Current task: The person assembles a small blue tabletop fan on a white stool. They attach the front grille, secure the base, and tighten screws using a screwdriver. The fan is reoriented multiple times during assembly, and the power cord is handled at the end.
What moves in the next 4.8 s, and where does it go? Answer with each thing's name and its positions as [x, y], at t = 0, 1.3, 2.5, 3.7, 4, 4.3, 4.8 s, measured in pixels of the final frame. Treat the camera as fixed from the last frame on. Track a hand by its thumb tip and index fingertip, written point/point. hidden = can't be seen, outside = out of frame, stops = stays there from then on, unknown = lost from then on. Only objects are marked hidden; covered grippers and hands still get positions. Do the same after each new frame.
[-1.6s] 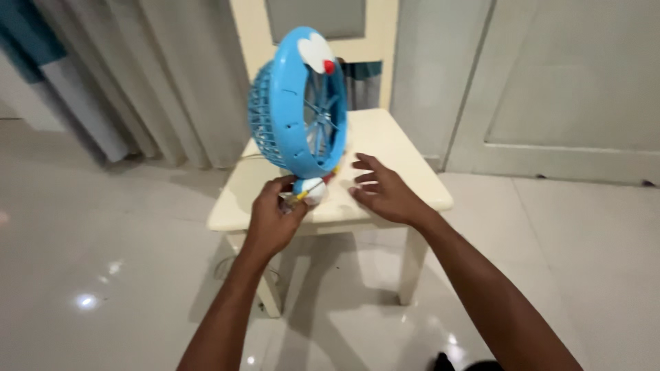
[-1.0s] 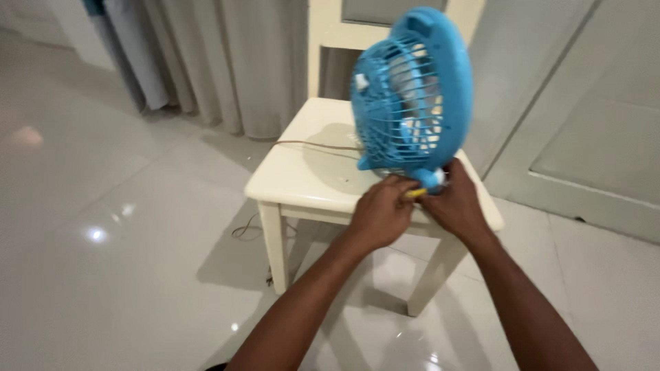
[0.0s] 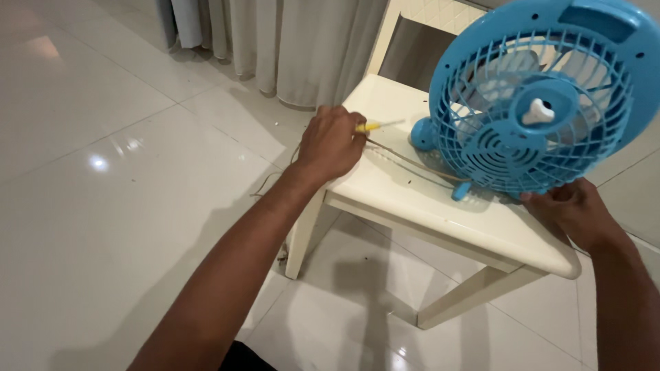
blue cartoon tabletop fan: [541, 103] [514, 116] [532, 110] [519, 137] [521, 126] stops
yellow and red screwdriver: [366, 128] [384, 173] [401, 105] [461, 69] [453, 66] [434, 74] [430, 119]
beige power cord with plug: [294, 157] [272, 164] [260, 171] stops
left hand: [361, 135]/[362, 125] [372, 180]/[372, 168] [418, 132]/[398, 102] [479, 92]/[480, 36] [473, 89]/[472, 30] [431, 92]/[425, 56] [432, 134]/[424, 118]
right hand: [525, 198]/[529, 185] [455, 90]/[450, 59] [448, 105]/[459, 74] [519, 100]/[521, 53] [490, 80]/[484, 50] [486, 76]/[479, 51] [489, 76]/[485, 47]

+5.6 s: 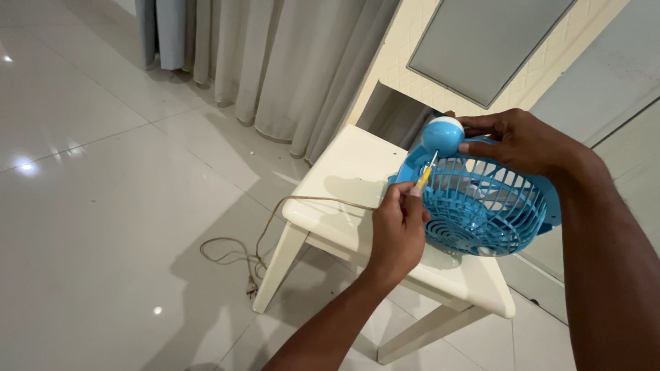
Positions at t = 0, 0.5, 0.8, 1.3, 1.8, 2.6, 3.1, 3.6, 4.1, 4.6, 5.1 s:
left hand: [418, 186]/[423, 190] [429, 173]/[417, 168] [418, 182]/[422, 179] [420, 181]/[419, 177] [424, 181]/[419, 176] [418, 180]/[418, 178] [428, 183]/[413, 173] [428, 182]/[415, 172] [426, 182]/[416, 172] [426, 185]/[418, 176] [430, 182]/[423, 169]

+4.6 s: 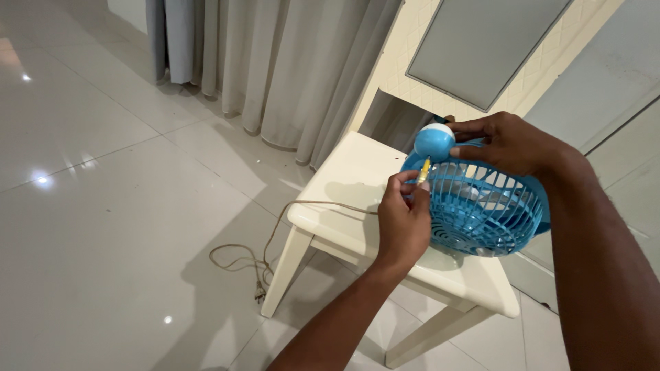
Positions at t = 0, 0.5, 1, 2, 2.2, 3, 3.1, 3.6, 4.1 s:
blue cartoon tabletop fan: [478, 199] [479, 199] [477, 201] [484, 201] [488, 203] [484, 188] [479, 183] [470, 172] [463, 173]
yellow and red screwdriver: [424, 172] [426, 172] [404, 178] [447, 151] [439, 153] [380, 174] [378, 171] stops
left hand: [426, 186]/[418, 178] [430, 183]/[424, 171] [420, 178]/[409, 189] [437, 176]/[439, 142] [437, 177]/[438, 140] [399, 190]/[388, 178] [394, 190]/[384, 181] [389, 190]/[379, 181] [389, 188]/[379, 184]
right hand: [453, 155]/[450, 131] [455, 157]/[451, 133] [451, 160]/[445, 137] [593, 196]/[559, 187] [571, 219]/[535, 203] [540, 154]/[553, 154] [532, 144]/[545, 145] [556, 171]/[524, 171] [467, 248]/[466, 225]

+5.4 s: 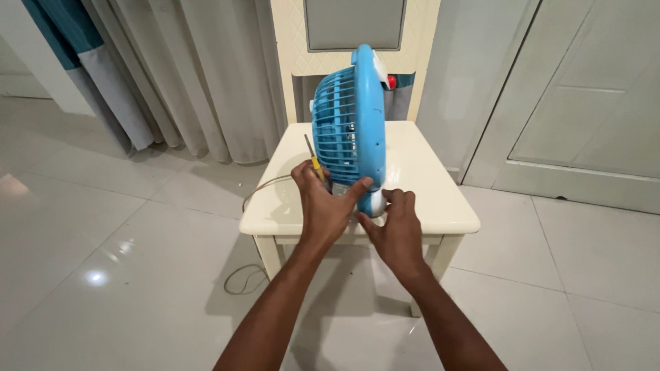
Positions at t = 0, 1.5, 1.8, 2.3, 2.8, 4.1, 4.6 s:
blue cartoon tabletop fan: [353, 129] [352, 118] stops
yellow and red screwdriver: [317, 166] [278, 151] [277, 147] [362, 192] [370, 188] [393, 191] [393, 191]
beige power cord with plug: [247, 198] [247, 198] [247, 198] [247, 198] [247, 198] [234, 267] [258, 206]
left hand: [370, 180]/[324, 167] [302, 149]/[293, 159] [281, 153]/[286, 156] [350, 199]/[348, 185] [349, 200]/[336, 185] [248, 204]/[257, 205] [241, 217]/[248, 206]
right hand: [358, 218]/[386, 194] [390, 182]/[403, 162] [393, 181]/[406, 160] [381, 200]/[386, 175] [395, 190]/[392, 182] [417, 194]/[419, 180] [396, 196]/[398, 172]

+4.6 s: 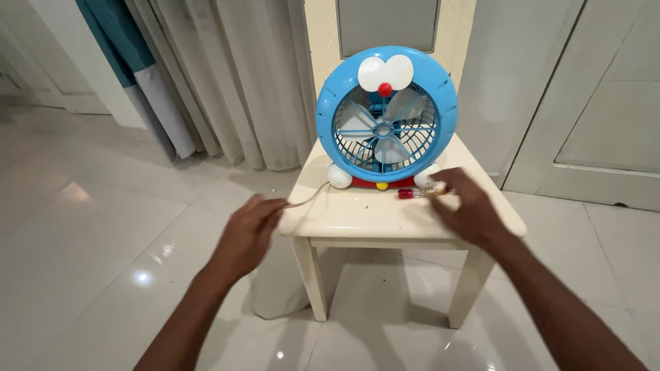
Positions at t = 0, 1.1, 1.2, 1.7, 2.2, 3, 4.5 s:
beige power cord with plug: [294, 204] [331, 239] [332, 239] [421, 164] [529, 91] [445, 198] [435, 203]
left hand: [279, 214]/[285, 204] [246, 253]/[255, 259] [268, 226]/[276, 225] [366, 178]/[360, 179] [277, 252]/[282, 264] [279, 127]/[282, 124] [317, 185]/[308, 190]
right hand: [429, 199]/[431, 175] [416, 210]/[415, 191] [403, 217]/[411, 176] [420, 171]/[412, 164] [626, 91]/[549, 92] [468, 113]/[443, 132] [495, 174]/[499, 163]

